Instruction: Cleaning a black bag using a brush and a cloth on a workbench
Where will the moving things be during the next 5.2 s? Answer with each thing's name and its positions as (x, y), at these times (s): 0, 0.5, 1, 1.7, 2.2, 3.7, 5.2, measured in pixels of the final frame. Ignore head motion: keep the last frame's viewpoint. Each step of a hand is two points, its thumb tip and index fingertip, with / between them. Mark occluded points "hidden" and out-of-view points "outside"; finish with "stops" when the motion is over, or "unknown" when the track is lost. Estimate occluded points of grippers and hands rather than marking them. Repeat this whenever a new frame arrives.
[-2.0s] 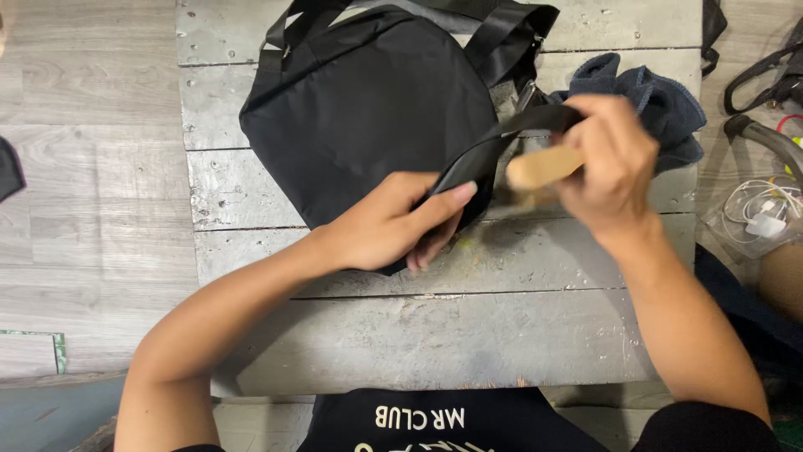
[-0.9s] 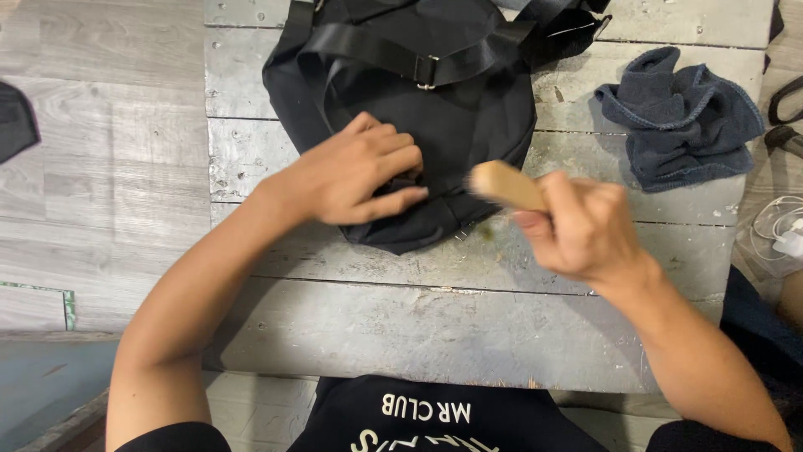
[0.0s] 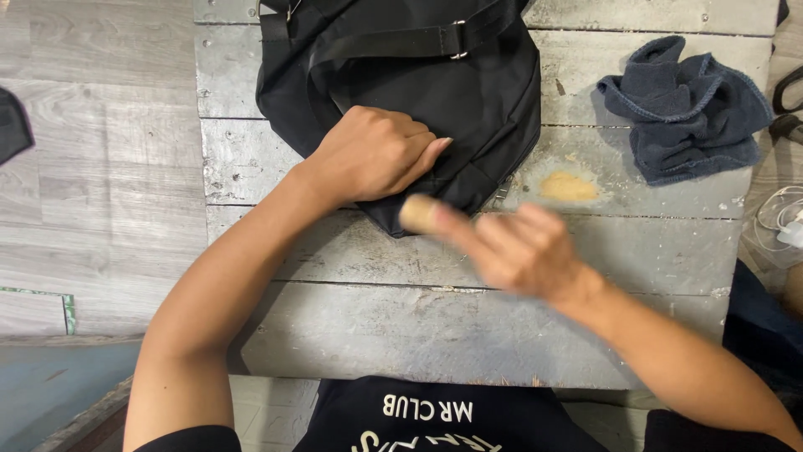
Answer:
black bag with straps: (404, 90) (401, 89) (400, 87) (384, 98) stops
wooden brush: (445, 226) (464, 212) (514, 165) (538, 136) (505, 178) (486, 186) (475, 192)
left hand: (443, 145)/(415, 158) (441, 142)/(407, 164) (435, 139)/(395, 167) (442, 191)/(409, 179) (416, 153)/(387, 183) (445, 137)/(421, 178) (428, 111)/(415, 181)
right hand: (473, 227)/(436, 204) (479, 227)/(450, 202) (526, 188)/(505, 153) (543, 165)/(534, 129) (512, 201)/(494, 170) (494, 212)/(467, 191) (483, 213)/(459, 184)

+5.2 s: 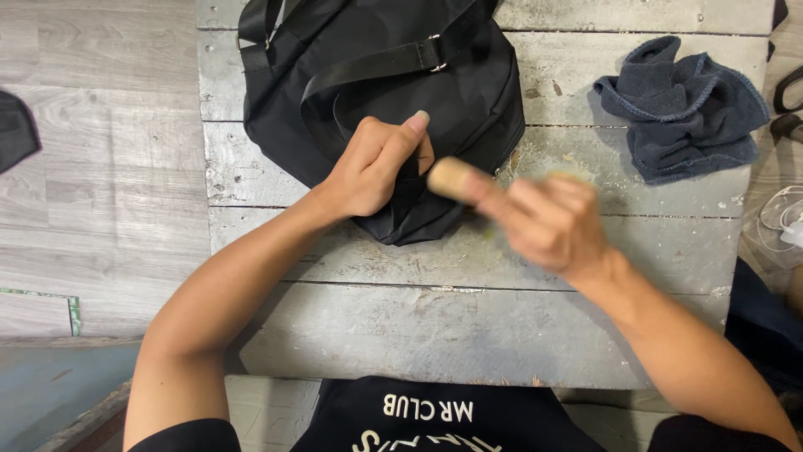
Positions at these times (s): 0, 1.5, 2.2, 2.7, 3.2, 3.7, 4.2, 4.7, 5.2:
wooden brush: (474, 191) (478, 186) (467, 196) (472, 183) (434, 243) (455, 211) (477, 178) (444, 231) (574, 105)
left hand: (426, 111)/(415, 181) (408, 101)/(414, 172) (408, 100)/(406, 169) (409, 101)/(410, 170) (410, 101)/(414, 173) (411, 100)/(415, 172) (410, 101)/(413, 173) (408, 102)/(411, 173) (424, 150)/(402, 174)
right hand: (482, 212)/(458, 183) (490, 204)/(458, 181) (450, 218)/(450, 208) (469, 211)/(460, 188) (465, 234)/(427, 223) (472, 224)/(438, 209) (488, 205)/(455, 184) (485, 215)/(449, 210) (593, 136)/(558, 94)

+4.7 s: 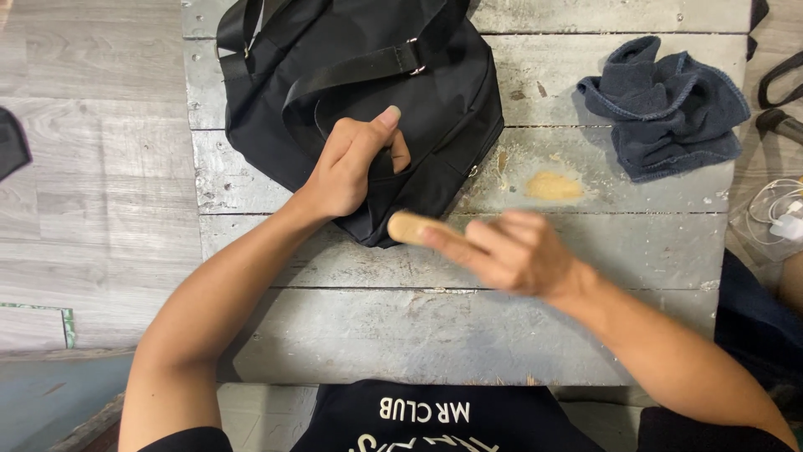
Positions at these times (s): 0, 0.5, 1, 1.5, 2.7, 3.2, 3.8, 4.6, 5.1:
wooden brush: (433, 235) (557, 107) (549, 124) stops
dark blue cloth: (662, 109) (662, 109) (662, 109) (419, 231) (432, 234) (452, 211) (462, 192) (430, 231) (467, 204)
left hand: (393, 108)/(399, 178) (411, 155)/(390, 179) (399, 142)/(396, 178) (402, 133)/(400, 184) (418, 138)/(390, 192) (422, 161)/(399, 193) (405, 181)/(375, 204) (412, 174)/(390, 204) (417, 174)/(396, 204)
right hand: (474, 217)/(438, 213) (579, 137)/(543, 97) (595, 119)/(678, 49) (425, 249)/(424, 246) (428, 248)/(413, 242) (426, 235)/(418, 224) (455, 194)/(447, 189) (424, 238)/(416, 237) (427, 234)/(425, 231)

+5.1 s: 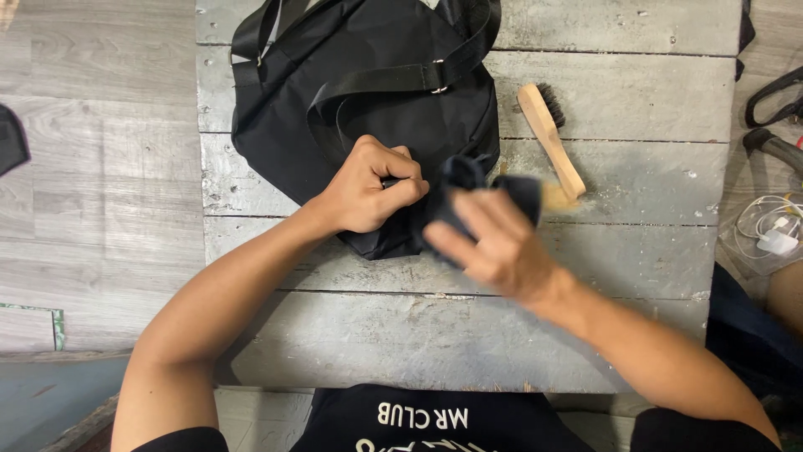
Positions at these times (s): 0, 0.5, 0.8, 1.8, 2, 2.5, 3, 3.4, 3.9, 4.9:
black bag with straps: (368, 109) (368, 109) (365, 106) (366, 106) (364, 104) (365, 105) (362, 105) (362, 97) stops
dark blue cloth: (474, 211) (435, 247) (433, 244) (441, 255) (466, 220) (426, 269) (427, 281) (706, 111) (668, 128) (668, 128)
left hand: (425, 181)/(403, 210) (427, 181)/(404, 210) (421, 177)/(402, 207) (416, 171)/(396, 200) (417, 168)/(398, 197) (418, 167)/(397, 198) (418, 163)/(398, 192) (448, 181)/(443, 146) (448, 222)/(418, 191) (442, 197)/(447, 147)
right hand: (433, 240)/(431, 237) (414, 272)/(410, 270) (412, 273)/(409, 270) (423, 270)/(417, 271) (431, 248)/(428, 246) (405, 300)/(402, 288) (423, 316)/(404, 290) (718, 107)/(730, 70) (551, 170)/(590, 151) (548, 154)/(573, 157)

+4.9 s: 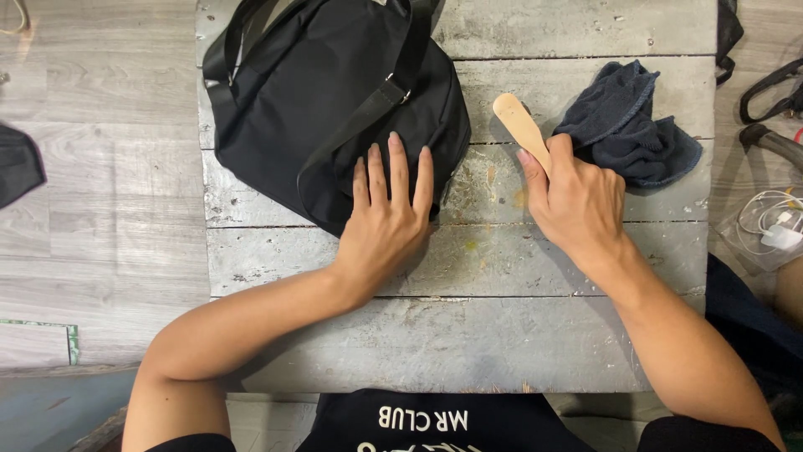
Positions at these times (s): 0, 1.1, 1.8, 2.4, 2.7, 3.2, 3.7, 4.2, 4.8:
black bag with straps: (341, 103) (378, 86) (375, 87) (371, 77) (415, 91) (410, 104) (448, 108) (442, 98) (430, 102)
wooden brush: (529, 136) (495, 141) (470, 167) (530, 127) (527, 178) (472, 213) (486, 202) (456, 212) (500, 165)
left hand: (424, 201)/(426, 152) (410, 179)/(416, 167) (421, 182)/(412, 174) (406, 158)/(426, 135) (406, 194)/(426, 176) (417, 192)/(434, 164) (432, 213)/(440, 192) (424, 210)/(437, 171) (420, 200)/(436, 170)
right hand: (526, 156)/(551, 158) (493, 170)/(486, 126) (483, 192)/(465, 157) (536, 151)/(540, 118) (497, 175)/(529, 122) (484, 191)/(469, 175) (513, 199)/(474, 189) (462, 199)/(475, 196) (518, 178)/(506, 153)

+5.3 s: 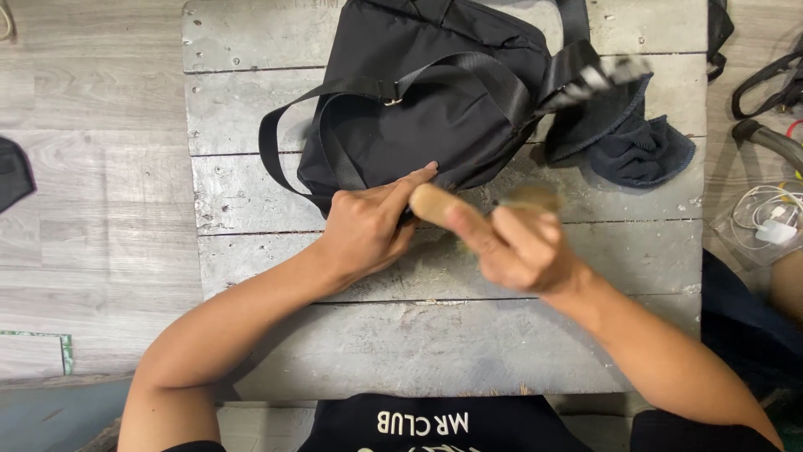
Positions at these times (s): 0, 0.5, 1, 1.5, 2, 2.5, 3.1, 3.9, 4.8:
black bag with straps: (420, 103) (413, 100) (411, 99) (407, 97) (406, 105) (405, 106) (406, 111) stops
wooden brush: (454, 216) (470, 190) (516, 139) (448, 208) (515, 145) (458, 190) (457, 174) (448, 197) (453, 206)
left hand: (414, 211)/(434, 177) (420, 200)/(428, 173) (411, 200)/(426, 169) (405, 193)/(426, 162) (399, 218)/(412, 156) (394, 208)/(404, 159) (406, 202)/(417, 176) (428, 208)/(406, 143) (418, 226)/(402, 149)
right hand: (494, 205)/(472, 182) (488, 208)/(461, 189) (523, 174)/(503, 143) (490, 206)/(457, 183) (506, 178)/(502, 155) (489, 197)/(463, 188) (491, 180)/(460, 159) (481, 200)/(452, 178) (493, 204)/(460, 192)

